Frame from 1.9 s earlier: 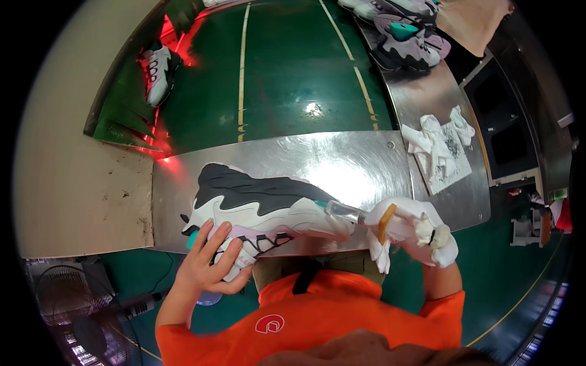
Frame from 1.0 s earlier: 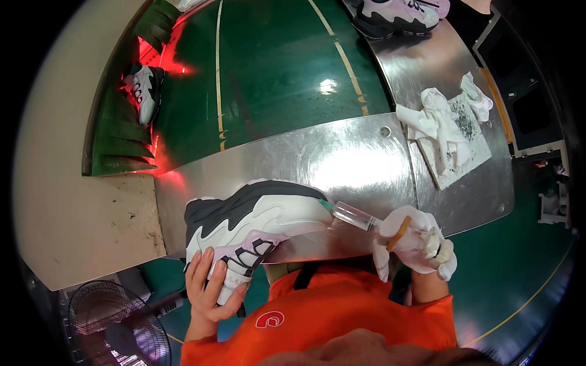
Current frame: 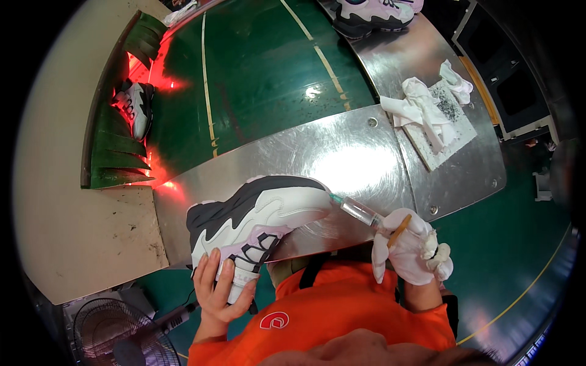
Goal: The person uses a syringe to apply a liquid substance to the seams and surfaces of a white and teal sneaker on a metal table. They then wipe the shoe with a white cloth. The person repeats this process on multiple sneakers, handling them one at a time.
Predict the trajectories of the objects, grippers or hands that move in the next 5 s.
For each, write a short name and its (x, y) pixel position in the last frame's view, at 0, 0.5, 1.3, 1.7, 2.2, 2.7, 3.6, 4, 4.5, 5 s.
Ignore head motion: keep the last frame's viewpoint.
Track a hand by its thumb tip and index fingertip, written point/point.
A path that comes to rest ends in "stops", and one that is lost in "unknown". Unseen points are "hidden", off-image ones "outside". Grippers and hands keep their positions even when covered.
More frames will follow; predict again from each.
clear syringe with teal tip: (363, 213) (355, 219) (411, 162) (371, 229) (359, 230) (352, 212) (337, 196) (349, 185) (169, 177) (193, 136)
white, lilac and black sneaker: (249, 221) (251, 217) (251, 217) (254, 222) (255, 224) (255, 212) (256, 162) (237, 189) (217, 231) (228, 181)
left hand: (252, 277)/(253, 282) (254, 274)/(254, 278) (250, 277)/(255, 277) (257, 277)/(262, 279) (258, 279)/(264, 282) (244, 271)/(245, 266) (270, 143)/(288, 119) (309, 165)/(311, 146) (162, 167)/(179, 123) (162, 139)/(178, 120)
right hand: (442, 281)/(381, 221) (393, 314)/(365, 231) (378, 244)/(407, 173) (411, 316)/(387, 242) (401, 318)/(371, 245) (378, 311)/(358, 233) (342, 271)/(335, 220) (392, 275)/(357, 201) (327, 331)/(227, 170) (259, 192)/(226, 127)

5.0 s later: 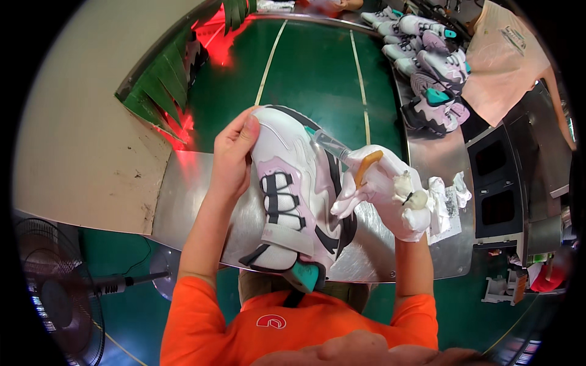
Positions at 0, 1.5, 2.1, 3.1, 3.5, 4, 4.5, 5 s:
clear syringe with teal tip: (335, 148) (352, 193) (390, 146) (370, 145) (365, 152) (361, 151) (409, 186) (417, 230)
white, lilac and black sneaker: (298, 192) (292, 194) (291, 191) (292, 191) (290, 190) (291, 190) (290, 188) (228, 75)
left hand: (252, 117)/(269, 110) (237, 119)/(257, 123) (237, 119)/(257, 122) (240, 121)/(258, 123) (239, 120)/(257, 123) (241, 121)/(258, 123) (241, 122)/(257, 122) (184, 58)/(188, 61)
right hand: (407, 222)/(346, 155) (416, 237)/(378, 186) (362, 177)/(381, 147) (339, 170)/(362, 142) (329, 174)/(357, 150) (329, 176)/(353, 149) (385, 204)/(407, 173) (391, 245)/(424, 232)

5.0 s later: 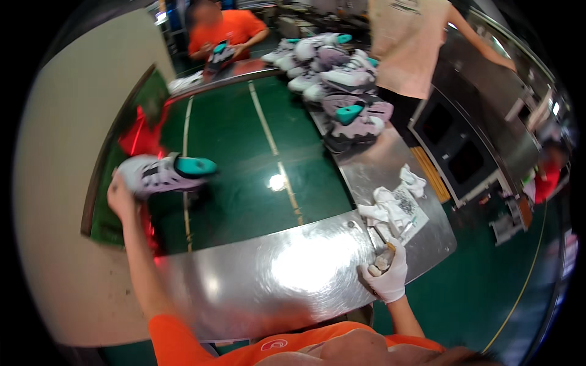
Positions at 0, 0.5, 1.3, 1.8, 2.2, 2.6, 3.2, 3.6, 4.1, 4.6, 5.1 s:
clear syringe with teal tip: (382, 242) (379, 245) (379, 245) (374, 241) (378, 237) (386, 256) (396, 249) (395, 243) (378, 253) (304, 268) (305, 269)
white, lilac and black sneaker: (163, 176) (130, 178) (132, 187) stops
white, lilac and black sneaker: hidden hidden (275, 177) (239, 162) (238, 170) (265, 285) (262, 294) stops
left hand: (122, 172)/(126, 173) (145, 199)/(128, 200) (292, 122)/(272, 129) (227, 150)/(209, 146) (227, 196)/(220, 176) (258, 330)/(269, 330) (253, 329)/(264, 323) (255, 331)/(265, 327) (259, 331)/(264, 328) stops
right hand: (364, 266)/(389, 241) (361, 266)/(385, 239) (364, 266)/(387, 239) (359, 261)/(380, 235) (363, 258)/(381, 233) (377, 283)/(386, 249) (392, 279)/(388, 244) (389, 266)/(392, 232) (380, 271)/(372, 247) (396, 281)/(326, 264) (391, 276)/(344, 268)

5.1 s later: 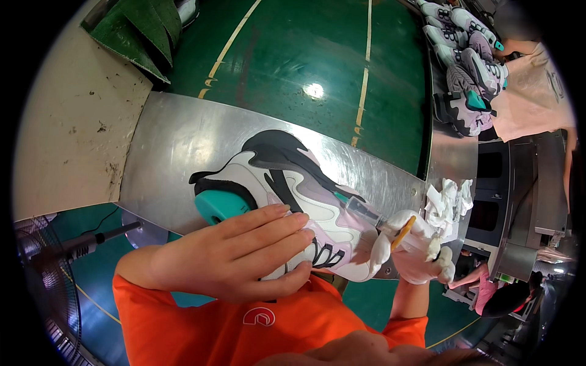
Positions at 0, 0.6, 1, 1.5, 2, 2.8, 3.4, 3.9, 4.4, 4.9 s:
clear syringe with teal tip: (365, 212) (367, 213) (375, 219) (386, 230) (395, 243) (396, 254) (397, 263) (398, 268) (360, 248) (380, 250)
white, lilac and black sneaker: (288, 203) (288, 205) (291, 204) (293, 204) (291, 204) (278, 218) (276, 214) (287, 210) (306, 192) (296, 191)
left hand: (281, 263)/(299, 266) (278, 262)/(299, 264) (274, 259)/(300, 262) (274, 258)/(303, 258) (271, 258)/(292, 249) (275, 280)/(290, 284) (270, 281)/(285, 285) (271, 279)/(293, 274) (292, 244)/(320, 191) (380, 225)/(375, 207)
right hand: (442, 280)/(415, 244) (447, 285)/(426, 243) (447, 291)/(394, 224) (448, 293)/(402, 234) (443, 301)/(403, 251) (426, 306)/(396, 260) (422, 315)/(393, 266) (387, 325)/(394, 276) (329, 316)/(355, 268) (351, 319)/(377, 265)

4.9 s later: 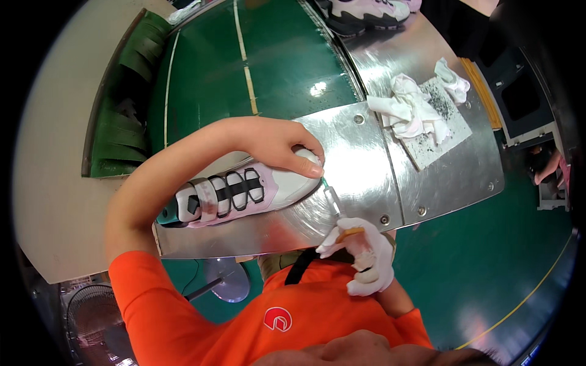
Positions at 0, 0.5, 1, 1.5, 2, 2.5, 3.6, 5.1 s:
clear syringe with teal tip: (334, 203) (152, 190) (147, 197) (301, 101) (340, 112) (268, 113) (234, 149) (418, 164)
white, lilac and black sneaker: (243, 190) (121, 216) (116, 220) (235, 188) (238, 208) (242, 220) (234, 219) (179, 118)
left hand: (314, 178)/(320, 163) (100, 168)/(124, 135) (94, 165)/(112, 137) (227, 245)/(195, 160) (253, 257)/(254, 235) (211, 266)/(214, 253) (210, 261)/(213, 242) (158, 140)/(143, 125)
right hand: (341, 293)/(337, 221) (220, 289)/(162, 212) (196, 269)/(156, 200) (288, 115)/(302, 87) (304, 109)/(330, 99) (262, 162)/(268, 112) (232, 186)/(233, 146) (384, 178)/(420, 145)

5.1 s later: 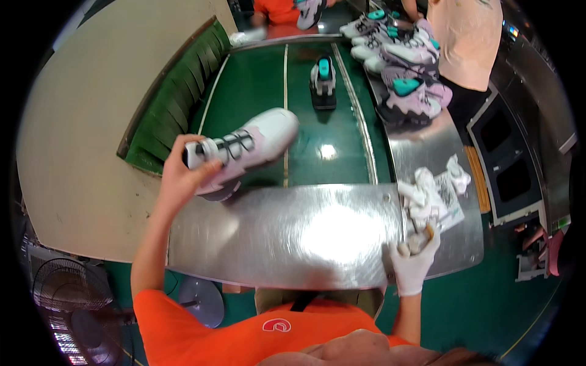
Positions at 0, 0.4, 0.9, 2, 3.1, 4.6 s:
clear syringe with teal tip: (419, 236) (413, 249) (402, 243) (422, 233) (289, 72) (353, 85)
white, lilac and black sneaker: (240, 151) (169, 117) (174, 125) stops
white, lilac and black sneaker: (322, 82) (322, 82) (327, 84) (302, 254) (254, 92) (256, 110)
left hand: (211, 162)/(197, 140) (199, 92)/(188, 89) (323, 79)/(310, 62) (285, 279)/(294, 286) (251, 114)/(261, 105) (263, 140)/(270, 132)
right hand: (392, 244)/(424, 222) (384, 257)/(420, 237) (377, 252)/(408, 228) (403, 260)/(420, 222) (279, 83)/(283, 73) (335, 111)/(348, 75)

